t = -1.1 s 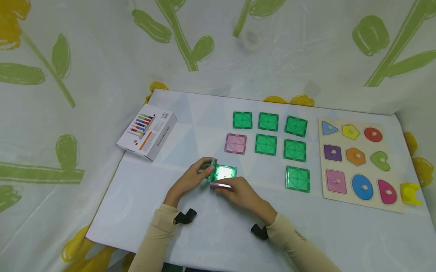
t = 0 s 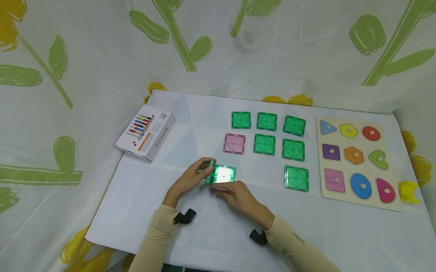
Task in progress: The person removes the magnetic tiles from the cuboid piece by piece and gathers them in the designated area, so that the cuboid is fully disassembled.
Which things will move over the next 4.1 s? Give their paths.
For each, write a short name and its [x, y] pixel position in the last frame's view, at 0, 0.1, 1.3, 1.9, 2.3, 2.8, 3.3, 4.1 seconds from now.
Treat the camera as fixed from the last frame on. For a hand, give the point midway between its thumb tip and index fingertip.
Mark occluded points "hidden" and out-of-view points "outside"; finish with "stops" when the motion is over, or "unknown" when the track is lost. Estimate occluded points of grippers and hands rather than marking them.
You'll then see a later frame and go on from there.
pink square magnetic tile: [219, 189] [219, 191] [243, 181] [261, 167] [263, 166] [261, 168] [260, 171] [260, 173]
right hand: [210, 192] [211, 194] [239, 179] [258, 168] [257, 166] [258, 170] [256, 175] [249, 178]

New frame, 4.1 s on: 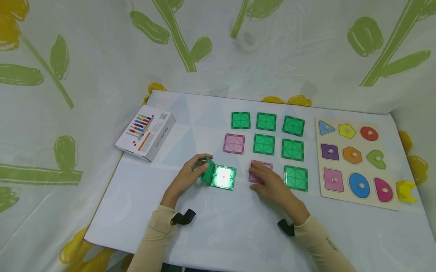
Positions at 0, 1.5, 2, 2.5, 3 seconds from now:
green square magnetic tile: [208, 171] [201, 175] [211, 181] [241, 193] [279, 201]
left hand: [209, 161] [201, 176] [211, 181] [242, 192] [231, 181]
right hand: [249, 178] [226, 179] [231, 173] [249, 189] [289, 197]

